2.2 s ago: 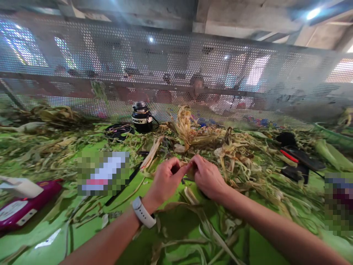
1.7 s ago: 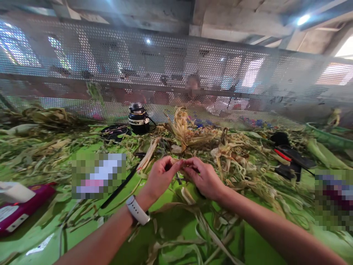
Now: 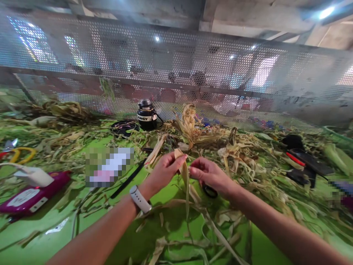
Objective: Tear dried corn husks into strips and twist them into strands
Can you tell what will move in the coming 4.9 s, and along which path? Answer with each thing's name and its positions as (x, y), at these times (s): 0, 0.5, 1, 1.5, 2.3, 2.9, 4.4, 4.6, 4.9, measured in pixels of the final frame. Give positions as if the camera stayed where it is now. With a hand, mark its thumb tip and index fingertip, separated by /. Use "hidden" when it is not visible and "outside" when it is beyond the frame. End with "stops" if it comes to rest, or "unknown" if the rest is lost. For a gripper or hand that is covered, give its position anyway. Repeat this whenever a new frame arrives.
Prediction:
pale green corn husk: (184, 169) (190, 169) (193, 180) (192, 179) (194, 183) (192, 184) hidden hidden (196, 172)
thin corn husk strip: hidden hidden hidden hidden hidden hidden (164, 165) (173, 165) (184, 165)
left hand: (188, 157)/(182, 165) (192, 167)/(190, 173) (196, 179)/(194, 185) (195, 179)/(188, 184) (196, 181)/(193, 186) (194, 182)/(188, 187) (163, 163)/(161, 168) (175, 159)/(172, 162) (189, 167)/(185, 169)
right hand: (190, 169)/(191, 171) (191, 169)/(192, 172) (190, 172)/(191, 177) (191, 178)/(190, 178) (190, 180)/(192, 184) (192, 181)/(198, 188) unknown

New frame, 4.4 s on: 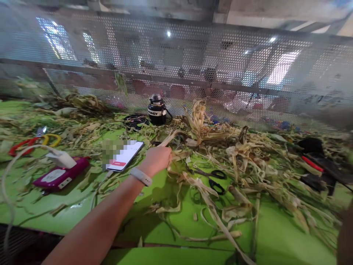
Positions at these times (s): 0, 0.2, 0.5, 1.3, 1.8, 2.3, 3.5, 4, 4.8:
pale green corn husk: hidden hidden (204, 167) (200, 168) (208, 163) (221, 138) (199, 165) (193, 160) (182, 166)
thin corn husk strip: (172, 158) (181, 159) (192, 159) (194, 162) hidden hidden hidden hidden hidden
left hand: (171, 156)/(169, 161) (184, 153)/(181, 156) (198, 162)/(194, 163) (204, 167)/(197, 168) (204, 171)/(206, 172) (199, 163)/(199, 149) (204, 182)/(210, 161) (191, 158)/(194, 151) (193, 161)/(190, 165)

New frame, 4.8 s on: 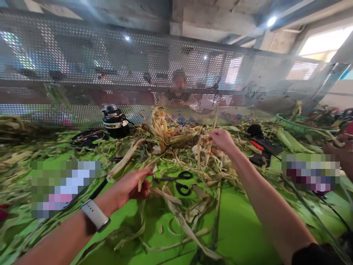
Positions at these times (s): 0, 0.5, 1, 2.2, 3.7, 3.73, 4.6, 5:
broad tan corn husk: hidden hidden (204, 146) (183, 164) (163, 163) stops
left hand: (154, 170)/(152, 175) (172, 161)/(164, 152) (209, 138)/(207, 145) (185, 150)/(190, 162) (168, 163)/(171, 156) (170, 164)/(171, 154) (169, 163)/(167, 164) (164, 161)/(166, 167)
right hand: (209, 134)/(214, 142) (205, 125)/(218, 134) (206, 123)/(211, 133) (200, 146)/(196, 143) (206, 124)/(214, 113) (207, 123)/(218, 108) (171, 172)/(175, 176) (170, 167)/(175, 170)

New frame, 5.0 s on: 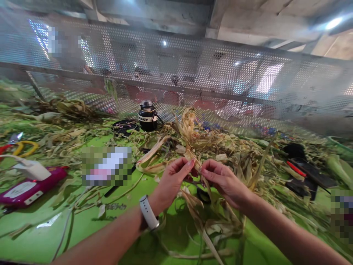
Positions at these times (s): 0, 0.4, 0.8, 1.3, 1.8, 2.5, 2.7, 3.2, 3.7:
broad tan corn husk: (195, 165) (195, 163) (199, 172) (198, 173) (198, 170) (196, 166) stops
left hand: (195, 163)/(195, 169) (197, 165)/(197, 168) (196, 168)/(202, 170) (197, 168)/(199, 173) (197, 168)/(200, 176) (200, 174)/(194, 175) (199, 175)/(196, 179) (201, 176)/(199, 180) (199, 177)/(196, 182)
right hand: (201, 171)/(204, 175) (199, 172)/(201, 174) (204, 184)/(198, 179) (201, 189)/(200, 180) (198, 180)/(205, 183) (196, 174)/(201, 179) (196, 175)/(201, 179) stops

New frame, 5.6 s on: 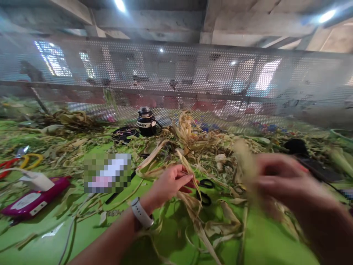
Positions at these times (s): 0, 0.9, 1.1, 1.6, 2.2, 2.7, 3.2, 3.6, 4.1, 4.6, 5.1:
broad tan corn husk: (186, 166) (194, 169) (196, 170) (211, 170) (242, 151) (182, 196) hidden hidden hidden hidden hidden
crumpled corn husk scrap: hidden hidden hidden hidden hidden hidden (172, 163) (190, 185) (189, 190) (192, 189) (192, 186)
left hand: (196, 177)/(193, 179) (200, 177)/(195, 184) (202, 181)/(201, 185) (205, 181)/(204, 191) (167, 186)/(159, 188) (174, 184)/(171, 177) (180, 160)/(178, 165) (192, 180)/(194, 185) (195, 186)/(196, 192) (196, 190)/(199, 193) (195, 197)/(200, 194)
right hand: (225, 189)/(230, 193) (200, 177)/(203, 179) (198, 173)/(197, 181) (216, 156)/(217, 165) (229, 155)/(227, 158) (189, 207)/(191, 206) (208, 174)/(209, 178) (202, 183)/(194, 184) (203, 187)/(194, 187) (200, 184)/(197, 187) (197, 184)/(196, 187)

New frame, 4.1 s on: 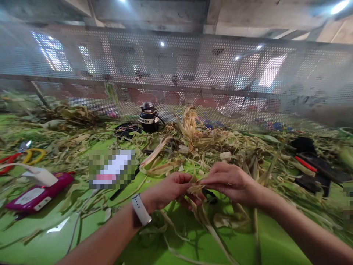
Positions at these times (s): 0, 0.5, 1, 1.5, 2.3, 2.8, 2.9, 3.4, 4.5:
crumpled corn husk scrap: (196, 188) (199, 188) (198, 185) (201, 185) (197, 188) (202, 175) (206, 190) (209, 183) (205, 180)
left hand: (203, 185)/(203, 191) (204, 189)/(206, 192) (203, 197)/(208, 193) (202, 195)/(204, 196) (206, 198)/(208, 202) (213, 199)/(212, 206) (212, 198)/(210, 204) (204, 188)/(205, 187) (203, 179)/(209, 184)
right hand: (212, 186)/(201, 186) (207, 183)/(204, 185) (204, 183)/(203, 185) (210, 197)/(208, 200) (203, 189)/(204, 191) (198, 181)/(198, 183) (203, 173)/(203, 175) (210, 170)/(209, 167) (213, 167)/(209, 166)

